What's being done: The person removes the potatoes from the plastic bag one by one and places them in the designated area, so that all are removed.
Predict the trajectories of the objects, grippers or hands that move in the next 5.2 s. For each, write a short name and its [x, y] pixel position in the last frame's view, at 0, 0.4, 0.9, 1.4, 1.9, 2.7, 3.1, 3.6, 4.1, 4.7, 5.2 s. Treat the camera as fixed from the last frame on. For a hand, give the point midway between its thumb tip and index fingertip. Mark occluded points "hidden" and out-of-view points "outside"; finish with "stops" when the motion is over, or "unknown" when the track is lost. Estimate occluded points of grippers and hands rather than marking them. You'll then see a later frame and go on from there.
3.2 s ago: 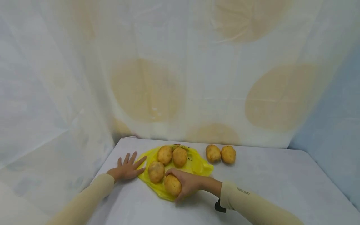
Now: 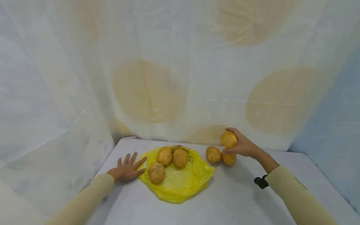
yellow-brown potato: [229, 139] [240, 141] [246, 149] [245, 155] stops
right hand: [225, 140] [237, 141] [242, 149] [242, 154] [241, 155] [247, 152] [258, 145] [260, 144] [245, 141] [215, 148] [199, 152]

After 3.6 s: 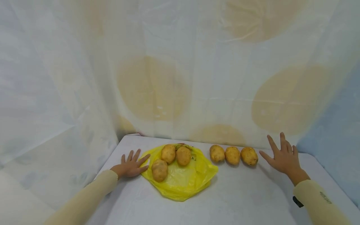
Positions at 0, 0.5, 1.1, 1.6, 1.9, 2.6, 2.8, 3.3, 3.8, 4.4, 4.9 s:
yellow-brown potato: [183, 156] [183, 156] [183, 156] [183, 156] [183, 156] [183, 156] [183, 156] [183, 157] [182, 166] [183, 170] [182, 173]
right hand: [264, 144] [249, 140] [219, 147] [203, 151] [197, 152] [187, 154] [183, 156] [178, 162] [178, 168] [179, 169] [178, 173]

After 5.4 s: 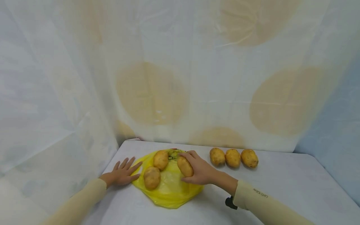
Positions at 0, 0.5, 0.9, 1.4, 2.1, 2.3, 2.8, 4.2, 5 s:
yellow-brown potato: [185, 166] [193, 165] [198, 164] [206, 160] [214, 160] [217, 162] [220, 168] [219, 176] [219, 177]
right hand: [181, 167] [188, 165] [192, 164] [201, 161] [209, 159] [213, 161] [217, 167] [215, 175] [215, 174]

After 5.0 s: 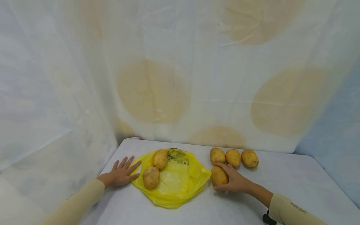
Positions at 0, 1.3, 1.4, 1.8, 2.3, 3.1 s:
right hand: [215, 175] [246, 161] [246, 161] [236, 160] [214, 160] unknown

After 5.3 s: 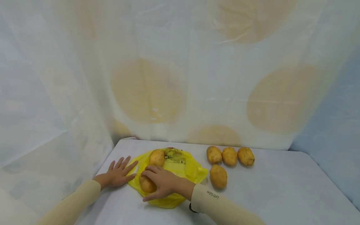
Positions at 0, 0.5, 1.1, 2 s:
potato with a grayish patch: [148, 182] [149, 189] [149, 194] [164, 182]
right hand: [142, 187] [145, 193] [144, 198] [158, 186]

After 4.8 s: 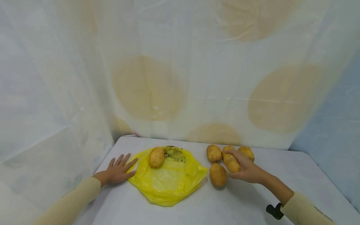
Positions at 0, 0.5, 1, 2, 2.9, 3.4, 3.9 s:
potato with a grayish patch: [232, 163] [236, 166] [237, 170] [236, 176] stops
right hand: [226, 163] [231, 166] [231, 170] [232, 175] [233, 173] stops

